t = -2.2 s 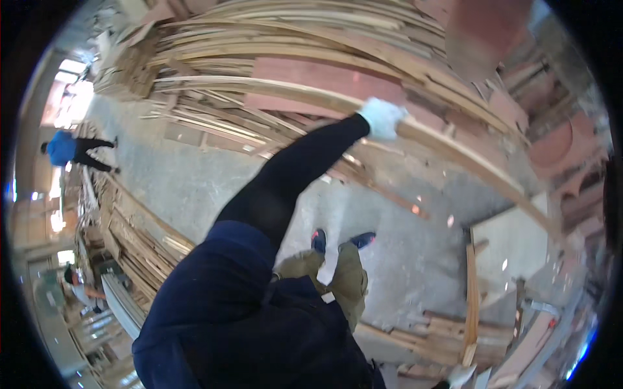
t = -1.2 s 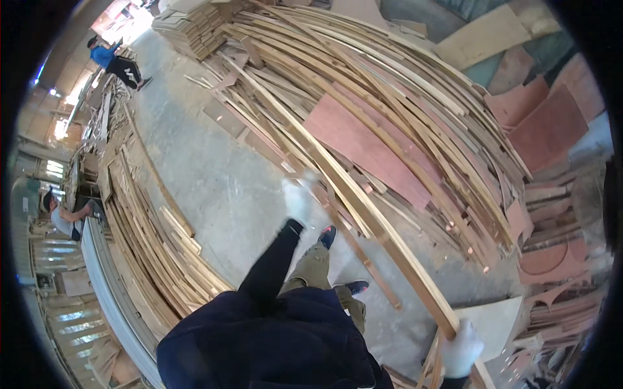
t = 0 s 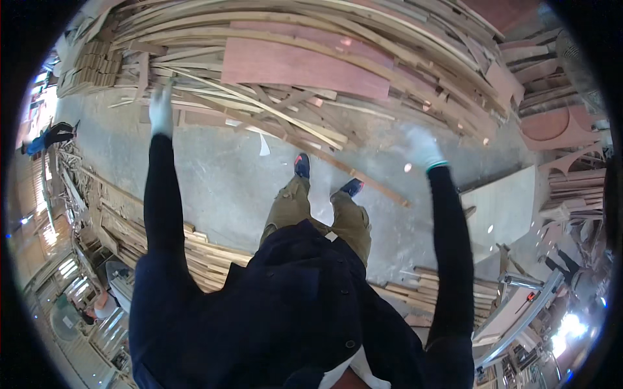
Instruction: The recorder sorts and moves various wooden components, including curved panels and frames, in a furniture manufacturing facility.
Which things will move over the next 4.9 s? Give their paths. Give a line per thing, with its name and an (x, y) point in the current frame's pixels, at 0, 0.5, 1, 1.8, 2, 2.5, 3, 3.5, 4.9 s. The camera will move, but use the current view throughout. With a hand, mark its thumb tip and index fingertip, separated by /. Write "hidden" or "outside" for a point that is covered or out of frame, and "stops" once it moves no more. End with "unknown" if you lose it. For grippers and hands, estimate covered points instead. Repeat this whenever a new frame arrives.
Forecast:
long brown wooden slat: (287, 138) (267, 135) (249, 141) (204, 113) (299, 33) hidden hidden hidden (323, 56)
thin pale wooden strip: (268, 109) (268, 109) (268, 109) (268, 109) (268, 109) (268, 109) (299, 103) hidden hidden
left hand: (174, 94)/(176, 89) (249, 192)/(247, 189) (237, 136)/(248, 141) (298, 129)/(301, 132) (272, 59)/(271, 48) (243, 184)/(243, 183) (269, 151)/(272, 154) (297, 88)/(307, 99) (215, 98)/(223, 93)
right hand: (398, 148)/(401, 125) (348, 184)/(355, 168) (348, 201)/(354, 193) (461, 248)/(471, 236) (479, 122)/(494, 107) (328, 152)/(334, 136) (335, 114)/(337, 99) (359, 201)/(371, 195) (404, 184)/(410, 180)

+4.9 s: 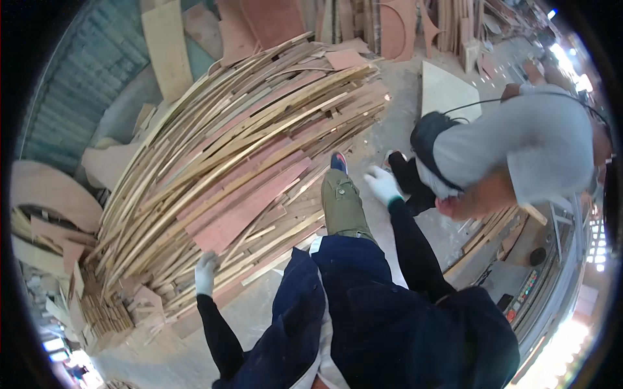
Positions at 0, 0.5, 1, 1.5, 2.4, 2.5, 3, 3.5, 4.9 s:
flat cart with wooden handle: (448, 92) (448, 92) (448, 92) (467, 89) (461, 48) (457, 43) (468, 42) (488, 41) (521, 50)
left hand: (211, 262)/(213, 255) (271, 223)/(271, 217) (299, 119)/(300, 120) (389, 96)/(389, 95) (394, 53)/(398, 51) (391, 47)/(395, 45) (391, 21)/(393, 20) (431, 22)/(434, 21) (508, 50)/(509, 49)
right hand: (364, 177)/(365, 172) (400, 139)/(405, 140) (504, 196)/(502, 217) (499, 207)/(493, 212) (433, 103)/(440, 102) (427, 94)/(435, 93) (417, 48)/(425, 51) (458, 51)/(460, 50) (524, 71)/(524, 71)

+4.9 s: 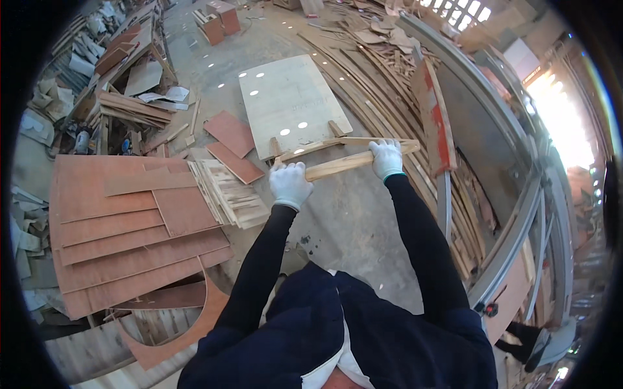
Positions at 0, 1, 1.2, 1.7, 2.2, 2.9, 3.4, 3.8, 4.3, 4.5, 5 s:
flat cart with wooden handle: (290, 102) (272, 34) (268, 26) (232, 53) (258, 58) (273, 42) stops
reddish rectangular plywood panel: (230, 133) (230, 133) (230, 133) (230, 133) (235, 131) (234, 133) (241, 135) (237, 140) (244, 159) (245, 165) (237, 146)
reddish rectangular plywood panel: (235, 163) (235, 163) (235, 163) (235, 163) (235, 163) (235, 163) (235, 163) (235, 163) (235, 163) (229, 167) (219, 142)
left hand: (303, 177)/(298, 172) (300, 39)/(296, 33) (304, 29)/(293, 21) (262, 137)/(257, 149) (257, 144)/(243, 157) (253, 142)/(240, 155) (252, 140)/(244, 153) (247, 149)/(246, 155) (253, 169)/(243, 178) (250, 172)/(241, 184) (231, 152)/(224, 157)
right hand: (372, 151)/(370, 150) (326, 29)/(321, 25) (326, 24)/(321, 21) (337, 13)/(339, 12) outside (328, 39)/(328, 32) (259, 124)/(267, 123) (257, 137)/(261, 138) (281, 109)/(282, 108) (278, 104)/(279, 103) (258, 86)/(260, 85)

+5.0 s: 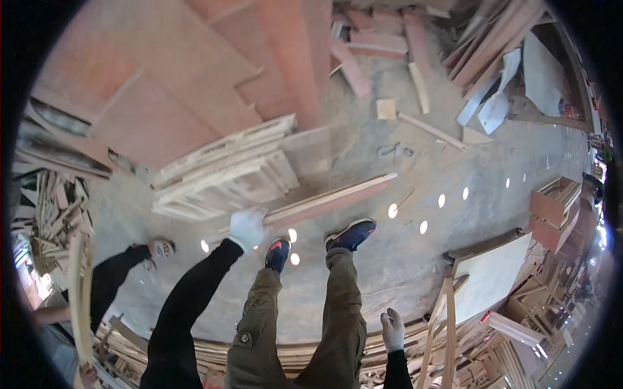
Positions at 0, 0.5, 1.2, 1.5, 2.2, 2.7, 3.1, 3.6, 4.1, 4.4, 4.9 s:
reddish rectangular plywood panel: (321, 204) (393, 80) (374, 37) (389, 60) (389, 60) hidden hidden hidden hidden hidden hidden
reddish rectangular plywood panel: (316, 198) (417, 59) hidden hidden hidden hidden hidden hidden hidden hidden hidden
long open wooden frame: hidden hidden (552, 194) (552, 194) (552, 194) (552, 194) (552, 194) (553, 196) (553, 194) (552, 185) (560, 185)
left hand: (271, 227)/(267, 208) (384, 70)/(380, 57) (370, 19)/outside (400, 65)/(392, 60) (587, 195)/(585, 195) unknown
right hand: (384, 314)/(389, 308) (440, 279)/(439, 276) (427, 306)/(418, 311) (477, 303)/(480, 311) (409, 370)/(399, 372) (534, 265)/(524, 267) (536, 267)/(528, 272) (558, 219)/(552, 226) (556, 233)/(548, 236) (555, 244)/(549, 243) (553, 244)/(547, 249)

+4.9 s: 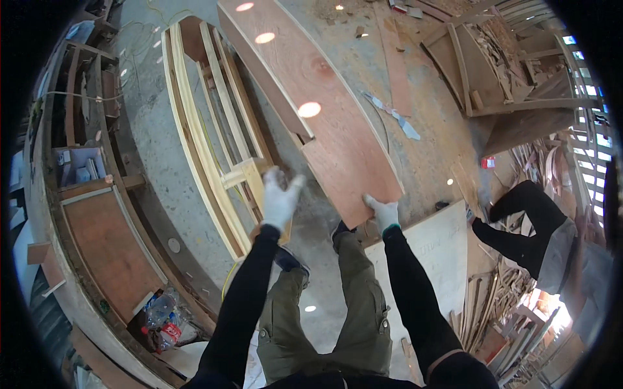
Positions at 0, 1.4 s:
long reddish plywood box: (313, 107) (227, 16)
left hand: (288, 178)/(266, 171) (220, 209)/(186, 219)
right hand: (367, 196)/(380, 190) (282, 128)/(291, 129)

